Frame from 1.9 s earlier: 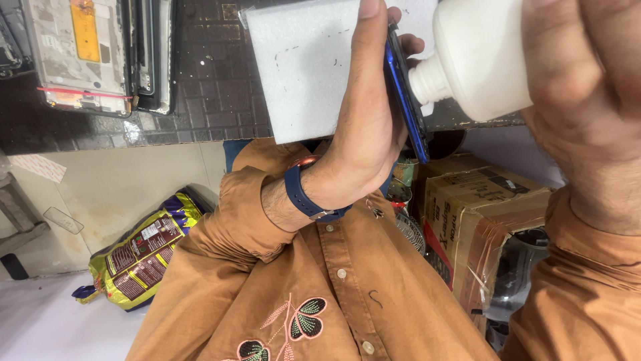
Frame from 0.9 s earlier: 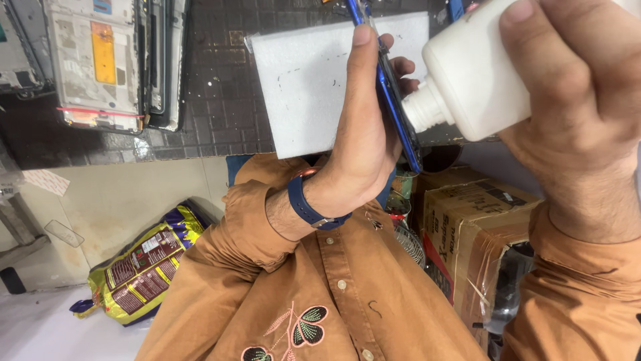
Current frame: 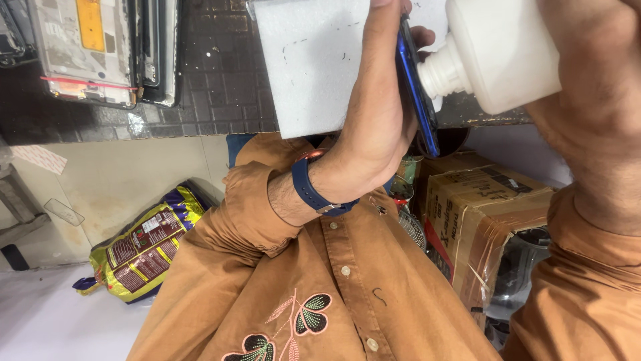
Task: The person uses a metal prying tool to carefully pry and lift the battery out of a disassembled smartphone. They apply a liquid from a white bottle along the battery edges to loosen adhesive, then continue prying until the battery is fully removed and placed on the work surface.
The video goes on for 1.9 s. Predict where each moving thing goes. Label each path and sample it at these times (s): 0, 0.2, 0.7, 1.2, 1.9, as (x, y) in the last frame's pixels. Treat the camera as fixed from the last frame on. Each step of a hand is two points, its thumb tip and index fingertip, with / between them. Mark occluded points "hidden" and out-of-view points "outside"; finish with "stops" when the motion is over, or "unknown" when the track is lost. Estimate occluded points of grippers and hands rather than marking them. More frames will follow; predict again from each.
white plastic bottle: (516, 45) (515, 44) (527, 52) (506, 56) (501, 53)
left hand: (376, 4)/(415, 7) (384, 10)/(420, 6) (375, 18)/(414, 10) (377, 4)/(414, 8) (378, 6)/(415, 10)
right hand: (540, 66)/(563, 30) (541, 66)/(562, 31) (544, 74)/(568, 41) (543, 76)/(567, 43) (540, 80)/(564, 48)

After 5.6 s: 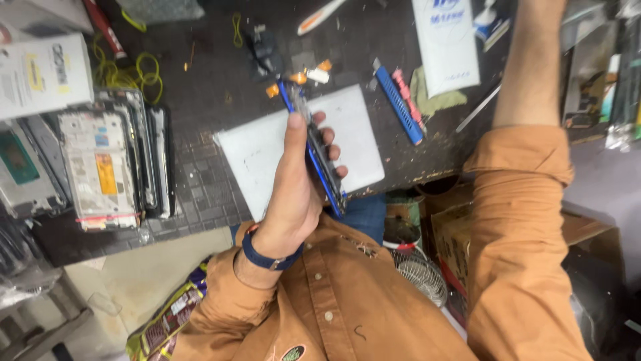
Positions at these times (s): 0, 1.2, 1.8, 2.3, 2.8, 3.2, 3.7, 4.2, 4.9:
blue opened smartphone: (311, 146) (281, 149) (271, 148) (286, 146) (293, 142) (314, 145) (320, 147) (321, 147) (305, 154)
thin metal prying tool: (480, 107) (480, 107) (491, 101) (488, 108) (499, 109) (497, 145) (412, 181) (405, 184) (371, 224)
black phone battery: hidden (294, 159) (285, 161) (298, 164) (306, 158) (326, 156) (330, 155) (332, 156) (311, 154)
left hand: (292, 116)/(326, 116) (239, 120)/(303, 123) (217, 118)/(304, 113) (235, 111)/(332, 107) (257, 111)/(325, 110) (290, 122)/(330, 112) (299, 129)/(327, 116) (311, 138)/(322, 117) (330, 166)/(301, 126)

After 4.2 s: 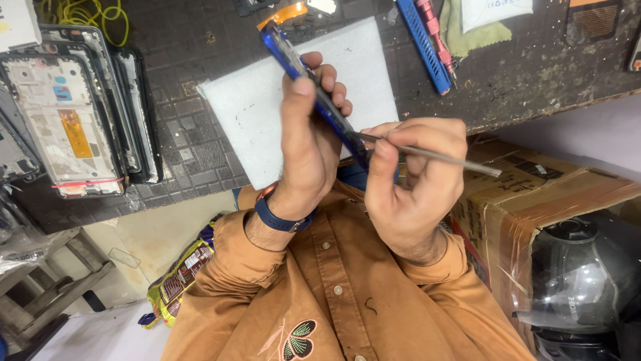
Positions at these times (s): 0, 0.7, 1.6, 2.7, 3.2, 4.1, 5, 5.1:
blue opened smartphone: (319, 98) (300, 106) (295, 111) (294, 109) (296, 114) (297, 107) (291, 112) (290, 111)
thin metal prying tool: (425, 153) (377, 201) (408, 167) (383, 188) (392, 154) (336, 197) (393, 165) (393, 164)
black phone battery: (332, 109) (307, 106) (305, 111) (307, 111) (313, 115) (317, 110) (310, 113) (310, 113)
left hand: (304, 86)/(319, 58) (330, 122)/(295, 70) (327, 120)/(289, 73) (318, 116)/(282, 75) (286, 134)/(291, 84) (298, 134)/(290, 84) (287, 134)/(282, 86) (287, 134)/(281, 87)
right hand: (383, 139)/(402, 130) (345, 153)/(352, 156) (360, 148)/(378, 144) (346, 148)/(357, 155) (338, 138)/(363, 133) (322, 157)/(320, 167) (353, 144)/(374, 144) (352, 144)/(370, 144)

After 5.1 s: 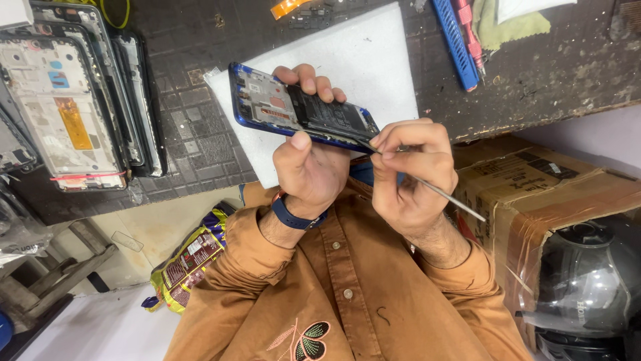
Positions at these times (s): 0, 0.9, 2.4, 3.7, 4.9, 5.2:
blue opened smartphone: (306, 112) (308, 120) (310, 117) (311, 121) (306, 124) (312, 124)
thin metal prying tool: (421, 182) (417, 204) (395, 204) (377, 214) (415, 187) (395, 212)
left hand: (301, 139)/(296, 83) (302, 142)/(295, 86) (318, 150)/(301, 89) (323, 156)/(303, 92) (319, 148)/(291, 91) (326, 151)/(296, 92)
right hand: (371, 150)/(393, 153) (367, 159)/(380, 171) (359, 150)/(373, 164) (341, 154)/(349, 171) (366, 142)/(384, 150) (367, 143)/(377, 160)

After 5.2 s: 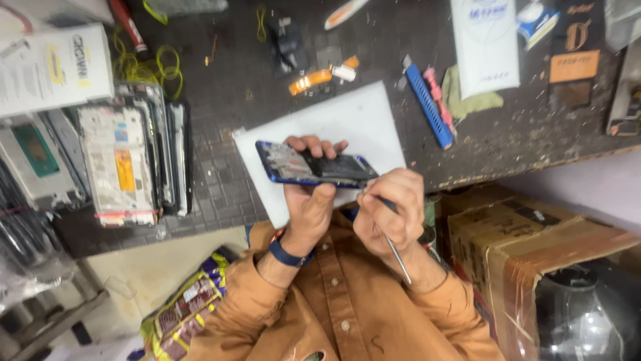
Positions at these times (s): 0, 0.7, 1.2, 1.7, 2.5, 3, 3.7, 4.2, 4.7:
thin metal prying tool: (385, 237) (402, 195) (373, 243) (396, 223) (366, 242) (395, 219) (381, 241) (400, 220) (380, 233)
right hand: (362, 183)/(369, 195) (355, 182)/(369, 180) (352, 192)/(360, 205) (350, 187)/(363, 192) (340, 192)/(347, 207) (347, 188)/(360, 191) (355, 192)/(360, 205) (355, 191)/(369, 193) (351, 187)/(358, 198)

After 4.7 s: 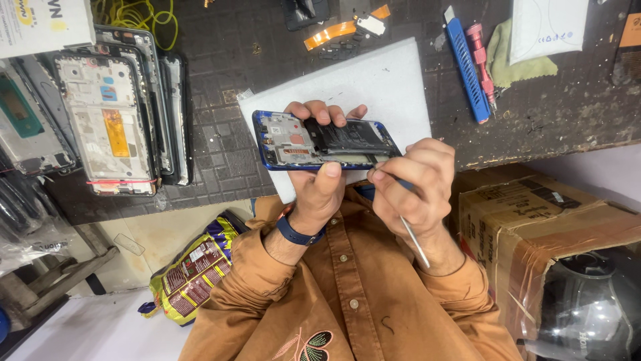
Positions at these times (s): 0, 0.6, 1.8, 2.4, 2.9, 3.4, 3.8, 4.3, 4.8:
thin metal prying tool: (401, 217) (396, 219) (420, 176) (366, 142) (373, 152) (370, 152) (371, 148) (373, 143) (373, 137)
left hand: (339, 167)/(310, 114) (341, 161)/(311, 112) (345, 168)/(314, 118) (340, 164)/(313, 109) (351, 152)/(316, 102) (352, 151)/(317, 101) (355, 147)/(317, 102) (344, 153)/(317, 101) (343, 154)/(320, 101)
right hand: (370, 163)/(378, 176) (365, 161)/(376, 175) (382, 175)/(400, 153) (358, 173)/(355, 121) (363, 159)/(367, 137) (366, 153)/(366, 136) (369, 148)/(368, 134) (369, 141)/(371, 135) (371, 136)/(373, 132)

